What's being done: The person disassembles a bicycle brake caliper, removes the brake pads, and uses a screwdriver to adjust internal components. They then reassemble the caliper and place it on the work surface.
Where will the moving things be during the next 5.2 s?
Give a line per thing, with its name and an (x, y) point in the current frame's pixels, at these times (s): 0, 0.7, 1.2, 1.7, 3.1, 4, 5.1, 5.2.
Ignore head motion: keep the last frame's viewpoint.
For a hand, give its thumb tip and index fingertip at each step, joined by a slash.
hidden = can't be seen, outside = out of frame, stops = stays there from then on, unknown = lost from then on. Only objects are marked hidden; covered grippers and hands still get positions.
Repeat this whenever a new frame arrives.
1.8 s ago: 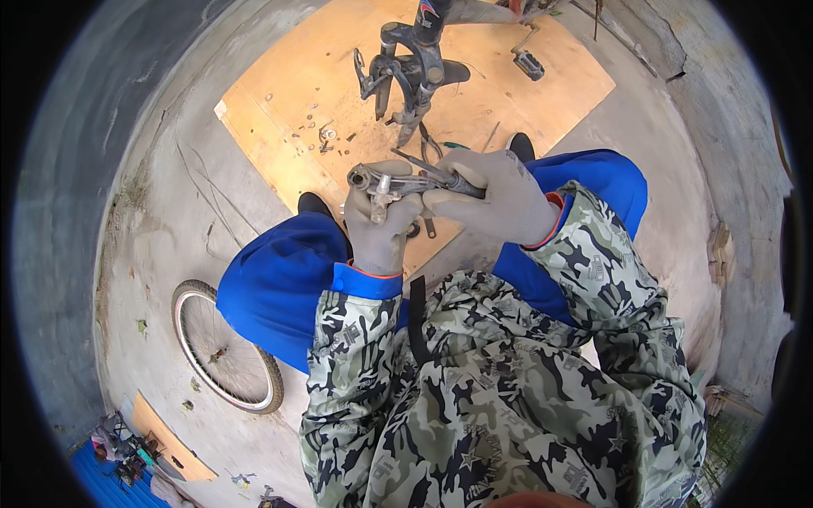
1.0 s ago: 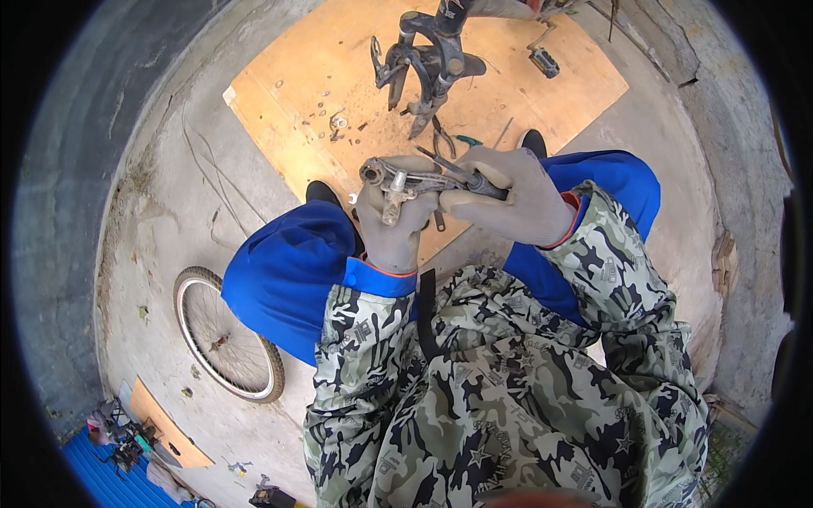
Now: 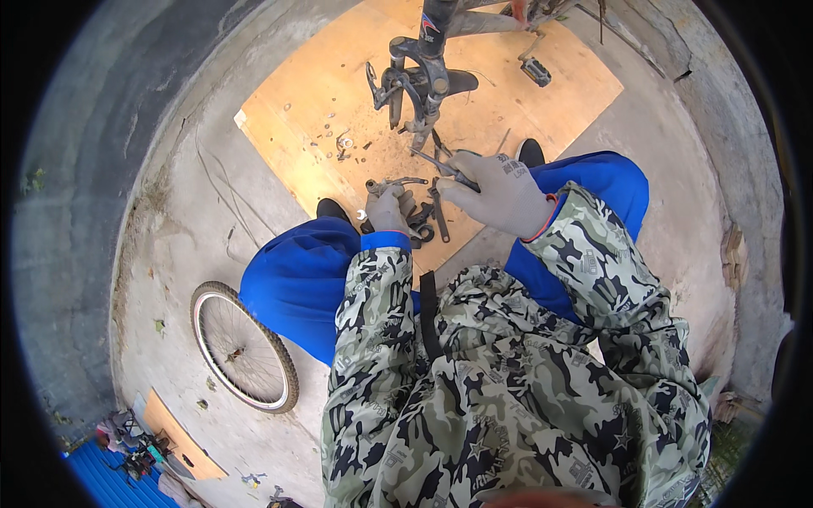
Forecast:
silver metal brake arm: (393, 184) (357, 155) stops
dark-handled screwdriver: (451, 173) (479, 162) (529, 160) (542, 151) (621, 227) (612, 244) hidden hidden
left hand: (400, 188)/(390, 183) (419, 193)/(413, 190) (432, 113)/(444, 147) (215, 182)/(271, 175) (359, 380)/(414, 341) (365, 414)/(418, 369) (163, 169)/(169, 157) (163, 167)/(169, 155)
right hand: (444, 186)/(459, 175) (479, 174)/(486, 162) (533, 173)/(536, 163) (537, 161)/(537, 157) (623, 253)/(611, 234) (614, 269)/(604, 249) (335, 201)/(344, 194) (332, 199)/(341, 192)

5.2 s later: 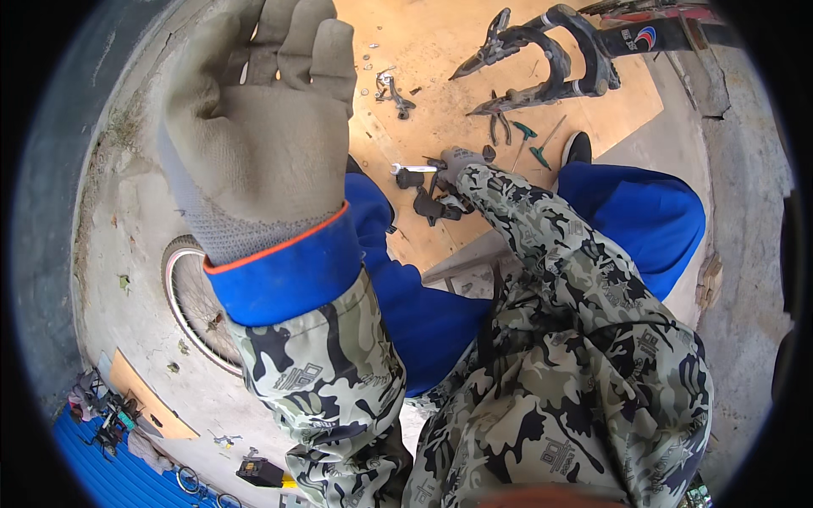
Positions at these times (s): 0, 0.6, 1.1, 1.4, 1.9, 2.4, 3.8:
dark-handled screwdriver: hidden (461, 140) (455, 130) (477, 159) (466, 172) (480, 172) hidden
black brake lever: hidden (438, 165) (433, 160) (451, 184) (446, 191) (434, 186) hidden
small silver open-end wrench: (414, 169) (414, 169) (414, 169) (414, 169) (414, 169) (414, 169) (455, 173)
left hand: (223, 22)/outside (233, 55)/(276, 9) (224, 56)/(265, 13) (237, 65)/(282, 24) (248, 70)/(286, 36) (259, 71)/(300, 38) outside
right hand: (443, 176)/(452, 167) (454, 163)/(462, 158) (450, 151)/(456, 148) (464, 167)/(469, 172) (462, 182)/(461, 181) (476, 185)/(476, 186) (478, 185)/(478, 172)

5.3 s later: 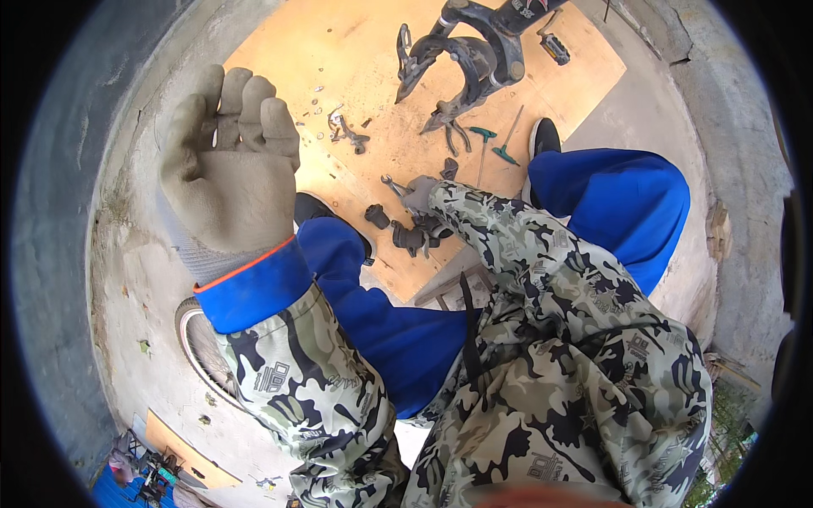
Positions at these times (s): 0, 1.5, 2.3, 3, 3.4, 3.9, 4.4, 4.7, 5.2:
dark-handled screwdriver: (401, 188) (667, 191) (700, 205) (776, 237) (782, 264) (778, 276) (769, 279) (742, 347) (661, 373)
left hand: (181, 121)/(214, 76) (662, 156)/(648, 136) (710, 159)/(685, 104) unknown
right hand: (405, 201)/(412, 203) (684, 233)/(668, 162) (686, 234)/(690, 159) unknown

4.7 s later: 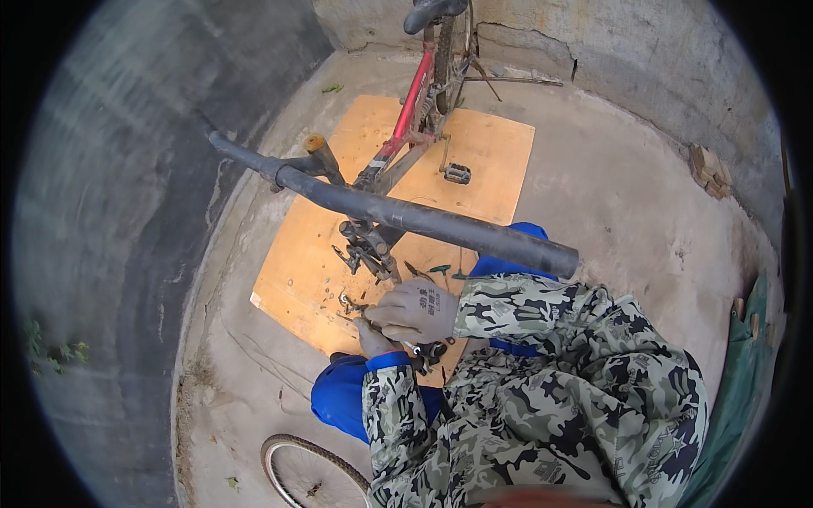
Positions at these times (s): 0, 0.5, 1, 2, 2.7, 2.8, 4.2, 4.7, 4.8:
dark-handled screwdriver: (360, 321) (334, 343) (315, 358) (327, 352) (326, 348) (327, 347) (329, 351) stops
bicycle handlebar and front fork assembly: (361, 216) (361, 216) (239, 389) (274, 343) (306, 304) (307, 302) (306, 315) stops
left hand: (354, 316)/(373, 302) (329, 337)/(338, 332) (318, 352)/(322, 348) (326, 343)/(331, 339) (327, 339)/(332, 334) (327, 339)/(331, 334) (327, 342)/(329, 338) stops
right hand: (389, 335)/(372, 317) (255, 414)/(224, 415) (235, 370)/(214, 370) (283, 313)/(281, 298) (348, 238)/(341, 221) (352, 233)/(345, 218) (313, 226)/(327, 215) (308, 234)/(318, 218) (305, 238)/(312, 218)

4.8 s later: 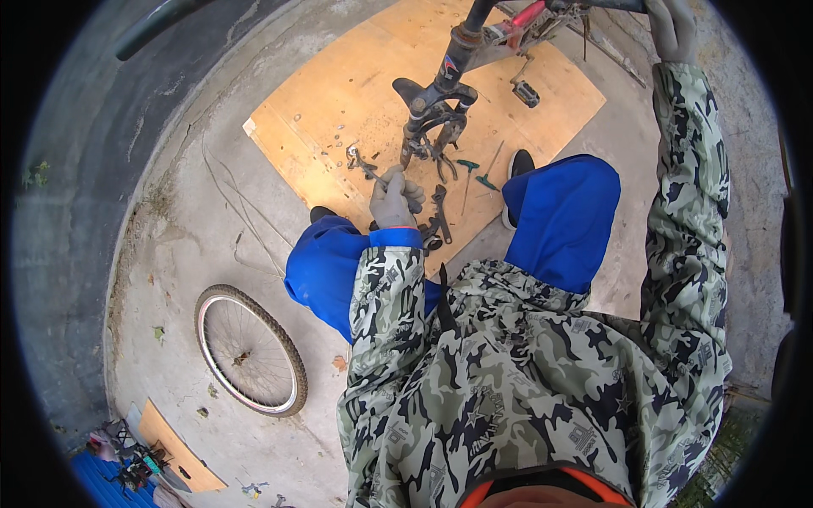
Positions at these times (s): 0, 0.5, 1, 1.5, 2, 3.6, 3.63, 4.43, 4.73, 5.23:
dark-handled screwdriver: (390, 188) (390, 186) (379, 188) (352, 207) (333, 172) (353, 139) (352, 139) (356, 135) stops
left hand: (396, 173)/(399, 170) (397, 175)/(400, 170) (380, 193)/(377, 187) (349, 212)/(348, 204) (331, 176)/(333, 170) (347, 141)/(350, 130) (345, 140)/(347, 128) (344, 131)/(347, 133) stops
right hand: outside (666, 9)/outside (423, 169)/(420, 176) (371, 212)/(368, 218) (343, 172)/(338, 173) (370, 136)/(367, 137) (370, 136)/(367, 137) (372, 132)/(369, 132) stops

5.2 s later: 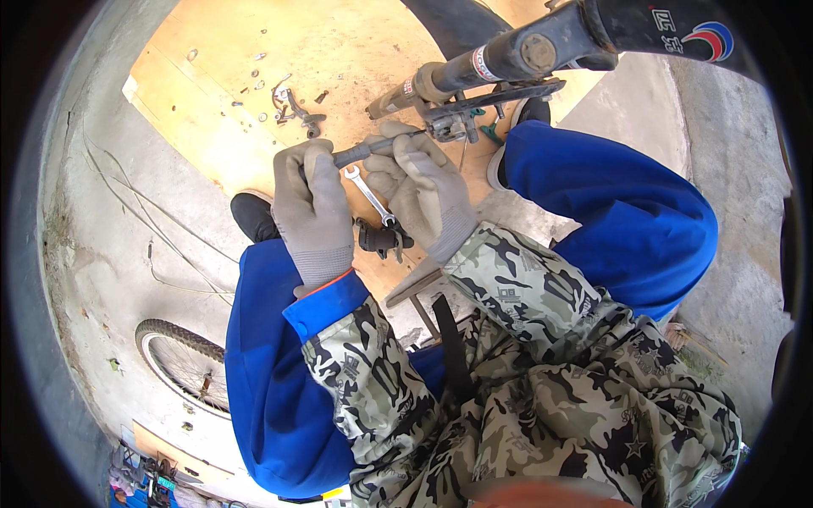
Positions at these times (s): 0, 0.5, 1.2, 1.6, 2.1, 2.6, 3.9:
dark-handled screwdriver: (360, 151) (355, 197) (347, 174) (348, 173) (353, 187) (349, 175) (345, 178)
left hand: (322, 151)/(325, 151) (330, 206)/(314, 196) (325, 177)/(314, 174) (331, 173)/(320, 160) (350, 191)/(329, 188) (330, 172)/(311, 167) (339, 185)/(320, 180)
right hand: (408, 147)/(386, 132) (402, 192)/(382, 169) (385, 170)/(373, 155) (388, 170)/(374, 158) (386, 178)/(372, 163) (391, 168)/(372, 155) (373, 161)/(356, 166)

